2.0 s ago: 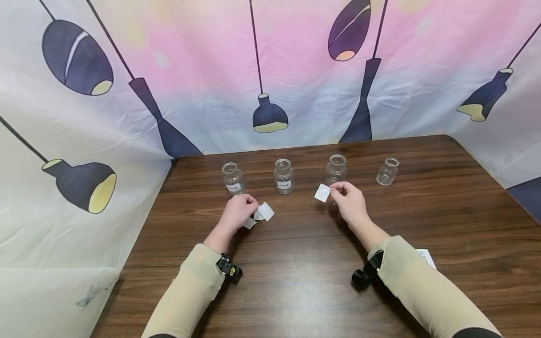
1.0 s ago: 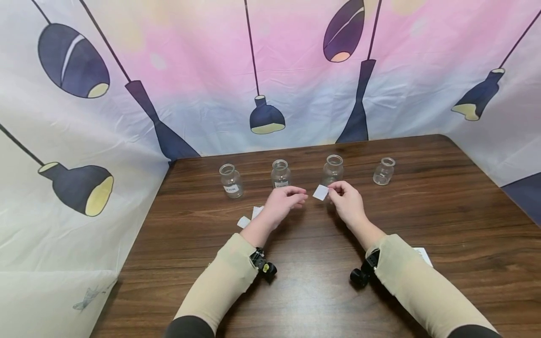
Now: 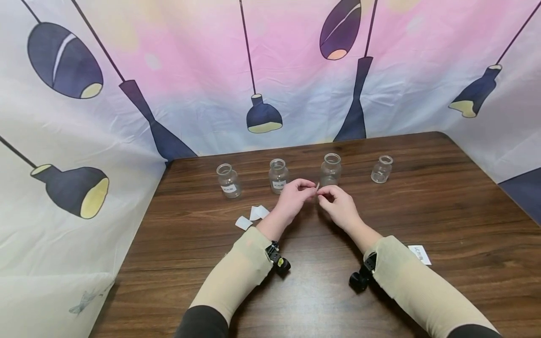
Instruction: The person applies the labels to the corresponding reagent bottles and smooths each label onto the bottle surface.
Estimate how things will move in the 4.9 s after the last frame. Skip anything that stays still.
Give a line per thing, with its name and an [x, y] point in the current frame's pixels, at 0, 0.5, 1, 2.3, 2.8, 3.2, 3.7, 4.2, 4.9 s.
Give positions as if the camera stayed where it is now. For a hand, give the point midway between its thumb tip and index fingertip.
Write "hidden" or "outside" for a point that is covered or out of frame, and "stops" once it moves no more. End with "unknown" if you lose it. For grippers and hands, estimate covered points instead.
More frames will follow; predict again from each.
white reagent label: [318, 191] [320, 190] [326, 188] [333, 181] stops
left hand: [310, 187] [308, 188] [314, 186] [319, 180] [319, 179] [315, 172] stops
right hand: [313, 196] [321, 192] [328, 187] [334, 180] [335, 180] [334, 172] stops

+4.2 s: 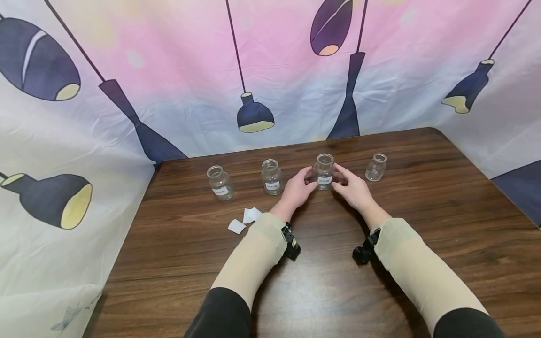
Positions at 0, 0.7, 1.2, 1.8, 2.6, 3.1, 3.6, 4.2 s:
left hand: [309, 173] [311, 174] [310, 170] [313, 177] [310, 172] [306, 174] [304, 179] [303, 190]
right hand: [327, 172] [326, 173] [327, 172] [324, 177] [326, 174] [335, 174] [346, 185] [363, 194]

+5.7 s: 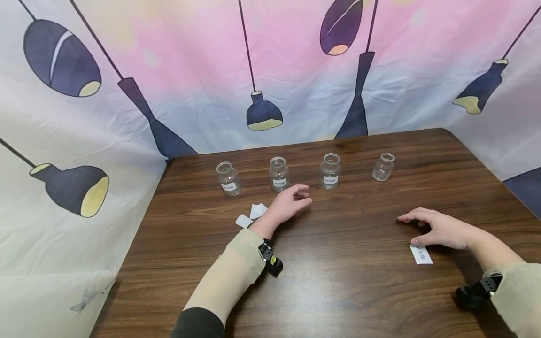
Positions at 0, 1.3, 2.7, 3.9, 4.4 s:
white reagent label: [421, 254] [408, 230] [349, 196] [323, 193] [318, 193]
left hand: [304, 194] [304, 194] [320, 199] [315, 192] [311, 192]
right hand: [398, 230] [397, 232] [340, 195] [315, 192] [310, 192]

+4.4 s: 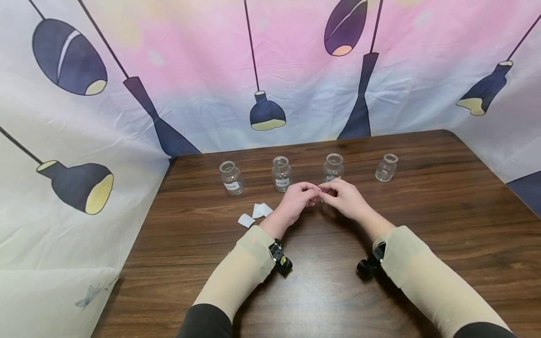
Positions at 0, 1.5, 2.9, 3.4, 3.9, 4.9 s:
right hand: [313, 192] [316, 194] [317, 194] [322, 193] stops

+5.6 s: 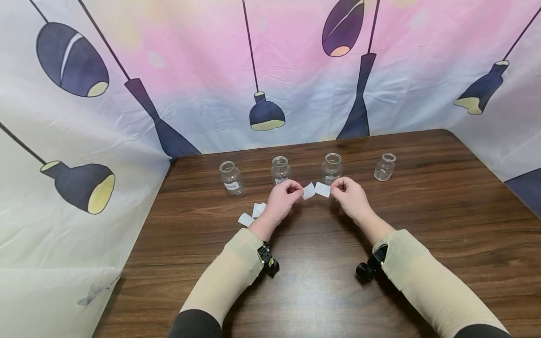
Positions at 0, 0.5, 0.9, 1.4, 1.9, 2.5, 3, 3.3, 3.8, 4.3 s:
white reagent label: [323, 190] [328, 190] [332, 189] [335, 189] [337, 190] [343, 188] [345, 187] [345, 187] [345, 187] [341, 188]
white label backing paper: [309, 192] [300, 193] [291, 198] [280, 198] [270, 203] stops
left hand: [296, 192] [289, 193] [279, 196] [268, 196] [258, 201] [255, 197] [268, 191] [286, 194] [315, 193] [327, 188]
right hand: [326, 190] [332, 190] [337, 190] [339, 190] [343, 190] [347, 188] [350, 188] [349, 187] [349, 189] [345, 191]

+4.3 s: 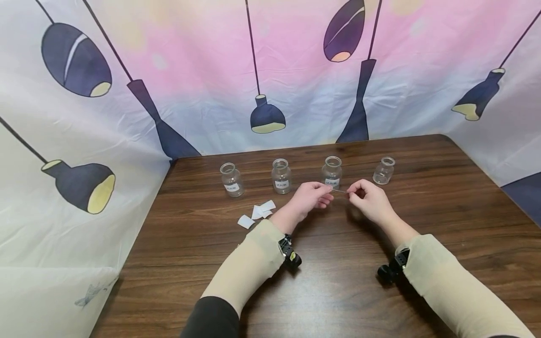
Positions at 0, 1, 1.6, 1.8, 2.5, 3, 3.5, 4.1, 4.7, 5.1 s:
white reagent label: [341, 191] [352, 192] [360, 193] [360, 193] [370, 188] [376, 186] [383, 182] stops
left hand: [327, 190] [340, 192] [347, 191] [347, 192] [358, 190] [366, 188] [377, 188] [380, 185] [378, 185] [376, 183]
right hand: [345, 194] [357, 199] [361, 189] [361, 190] [372, 187] [379, 183] [386, 179] [390, 176] stops

